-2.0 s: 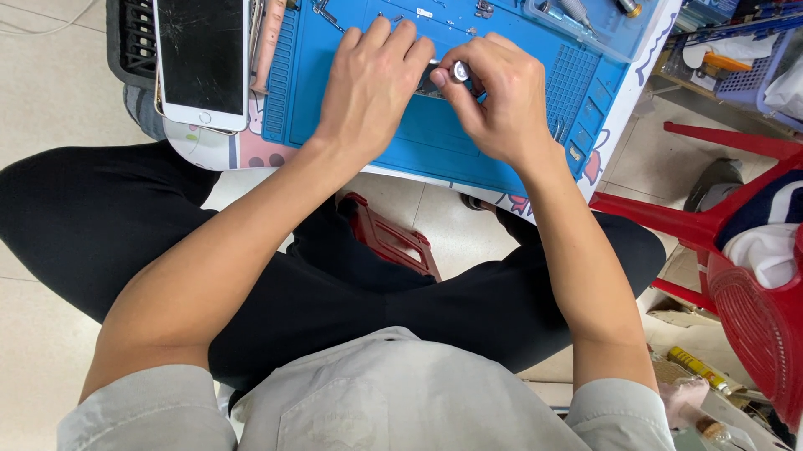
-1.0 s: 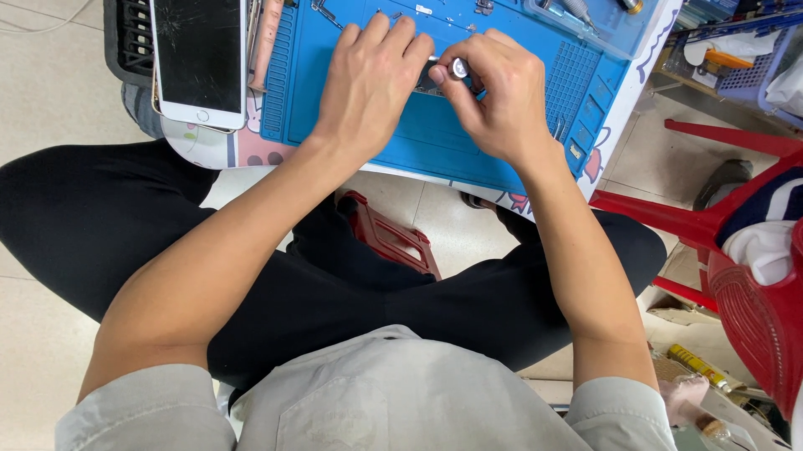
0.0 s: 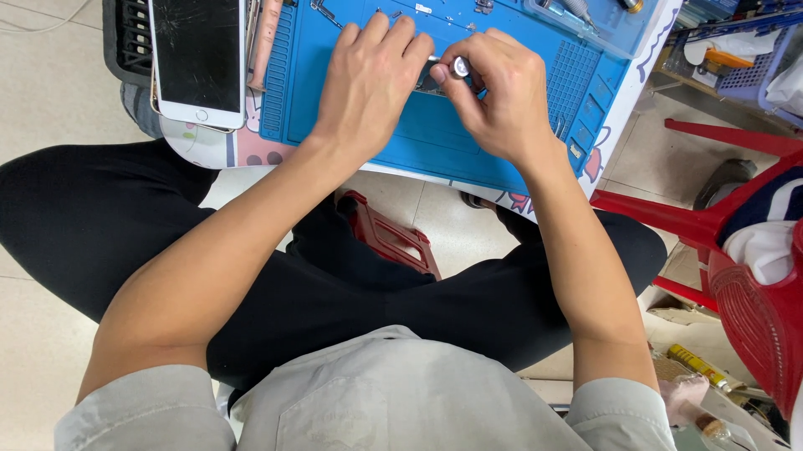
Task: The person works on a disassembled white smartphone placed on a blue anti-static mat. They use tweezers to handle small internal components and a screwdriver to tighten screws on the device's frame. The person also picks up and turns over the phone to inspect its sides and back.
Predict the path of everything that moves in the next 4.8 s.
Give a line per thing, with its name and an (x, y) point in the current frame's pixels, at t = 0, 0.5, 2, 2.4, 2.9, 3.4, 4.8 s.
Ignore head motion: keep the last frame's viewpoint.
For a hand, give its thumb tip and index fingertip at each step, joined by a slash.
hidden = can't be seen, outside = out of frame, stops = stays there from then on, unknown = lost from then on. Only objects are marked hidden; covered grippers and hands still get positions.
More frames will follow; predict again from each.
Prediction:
silver phone rear housing: (424, 76) (425, 76) (421, 76) (413, 73) (410, 70) stops
left hand: (392, 60)/(411, 59) (392, 60)/(411, 59) (393, 57)/(408, 58) (376, 61)/(399, 47) (391, 68)/(396, 41) (388, 63)/(398, 44) (388, 67)/(397, 33)
right hand: (439, 63)/(446, 73) (440, 63)/(446, 73) (433, 61)/(440, 71) (430, 52)/(421, 55) (426, 44)/(420, 47) (421, 43)/(418, 45) (419, 28)/(404, 12)

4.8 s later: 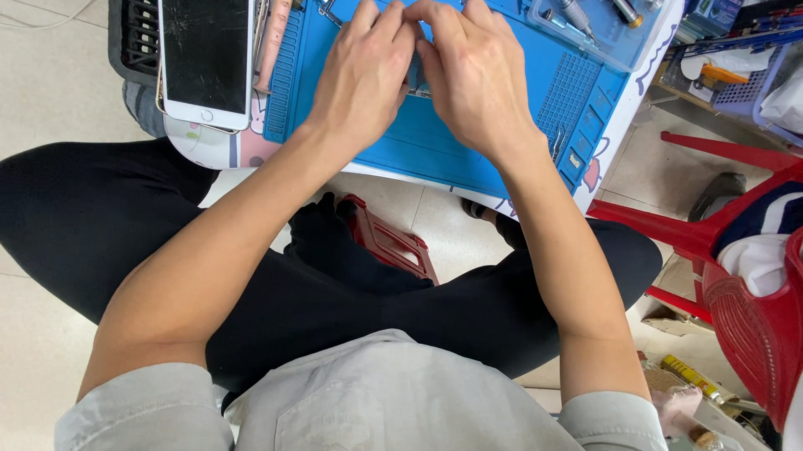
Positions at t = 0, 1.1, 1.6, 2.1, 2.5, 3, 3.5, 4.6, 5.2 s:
silver phone rear housing: (415, 75) (420, 74) (423, 75) (436, 76) (440, 75) (436, 78) (435, 86) (435, 100) (439, 81)
precision screwdriver: hidden hidden hidden (655, 21) (631, 13) outside stops
left hand: (395, 74)/(405, 41) (391, 72)/(406, 45) (394, 73)/(410, 47) (405, 75)/(412, 49) (399, 76)/(414, 47) (374, 63)/(424, 38) (386, 73)/(407, 65) (404, 85)/(408, 90) (397, 71)/(417, 57)
right hand: (428, 37)/(415, 21) (436, 41)/(421, 17) (445, 50)/(434, 27) (675, 36)/(674, 17) (646, 27)/(643, 9) (632, 21)/(627, 12) (419, 110)/(413, 103) (418, 129)/(420, 108) (417, 138)/(414, 99)

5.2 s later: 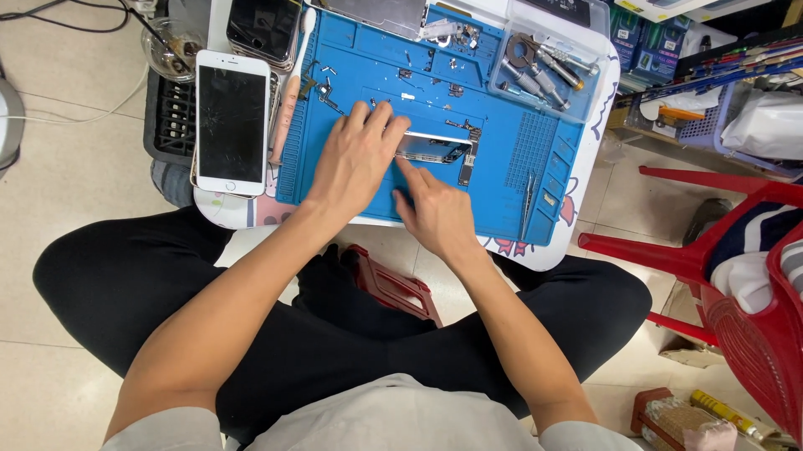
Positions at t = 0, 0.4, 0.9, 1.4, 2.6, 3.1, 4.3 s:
silver phone rear housing: (417, 147) (417, 146) (455, 124) (447, 144) (433, 186) (431, 158) (429, 172)
left hand: (382, 141)/(397, 131) (384, 147)/(405, 128) (420, 155)/(411, 110) (423, 157)/(429, 133) (423, 165)/(422, 158) (409, 152)/(421, 143) (405, 156)/(418, 153)
right hand: (403, 193)/(398, 162) (458, 148)/(458, 135) (503, 171)/(502, 167) (485, 196)/(501, 201) (469, 217)/(477, 227) (456, 208)/(464, 226) (436, 206)/(450, 226)

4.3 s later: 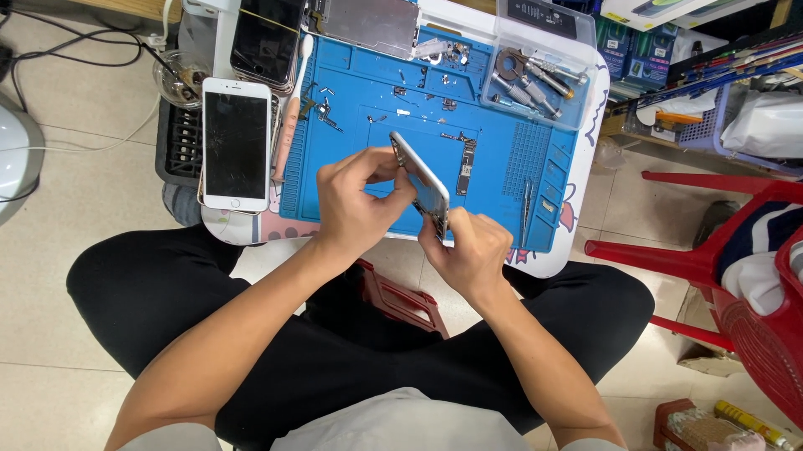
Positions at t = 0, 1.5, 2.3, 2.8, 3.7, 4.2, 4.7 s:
silver phone rear housing: (422, 183) (452, 168) (445, 167) (422, 172) (418, 167) (421, 164) (418, 176)
metal tweezers: (526, 210) (526, 210) (526, 210) (526, 211) (526, 212) (516, 163) (466, 187)
left hand: (397, 168)/(409, 165) (405, 172)/(417, 149) (403, 168)/(407, 152) (376, 181)/(371, 132) (389, 167)/(388, 157) (397, 165)/(394, 156) (357, 122)/(327, 95)
right hand: (431, 217)/(445, 235) (416, 217)/(416, 217) (424, 210)/(426, 212) (465, 183)/(465, 183) (525, 203)/(534, 210) (514, 173)/(516, 152) (456, 187)/(453, 181)

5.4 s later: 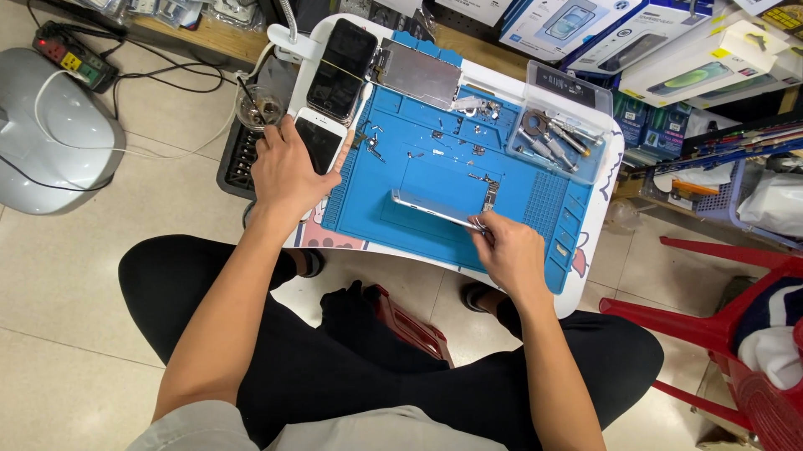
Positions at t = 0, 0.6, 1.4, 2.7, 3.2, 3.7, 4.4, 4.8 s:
metal tweezers: (481, 227) (477, 227) (475, 230) (473, 232) (472, 231) (481, 221) (548, 208) (550, 236)
left hand: (342, 164)/(283, 123) (334, 177)/(287, 109) (319, 192)/(288, 128) (324, 184)/(276, 148) (315, 177)/(276, 150) (410, 209)/(421, 176) (412, 195)/(419, 182) (417, 197)/(417, 184)
right hand: (477, 230)/(475, 230) (477, 233)/(476, 232) (477, 236)/(476, 231) (475, 240)/(472, 231) (476, 239)/(473, 230) (479, 221)/(471, 218) (549, 212)/(545, 197) (555, 244)/(549, 228)

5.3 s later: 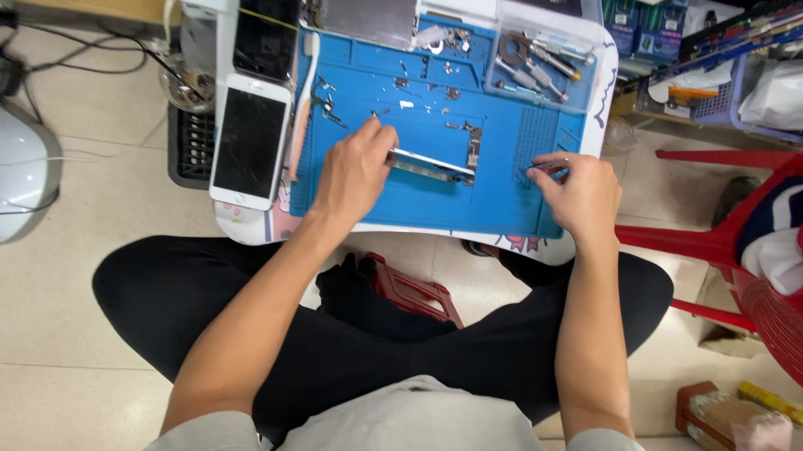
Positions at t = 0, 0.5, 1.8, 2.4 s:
metal tweezers: (550, 167) (474, 89) (405, 53) (447, 74)
left hand: (388, 164)/(387, 154) (376, 163)/(380, 165) (370, 156)/(378, 167) (404, 163)/(388, 153)
right hand: (536, 177)/(536, 165) (446, 86)/(448, 79) (386, 54)/(388, 60) (418, 70)/(421, 72)

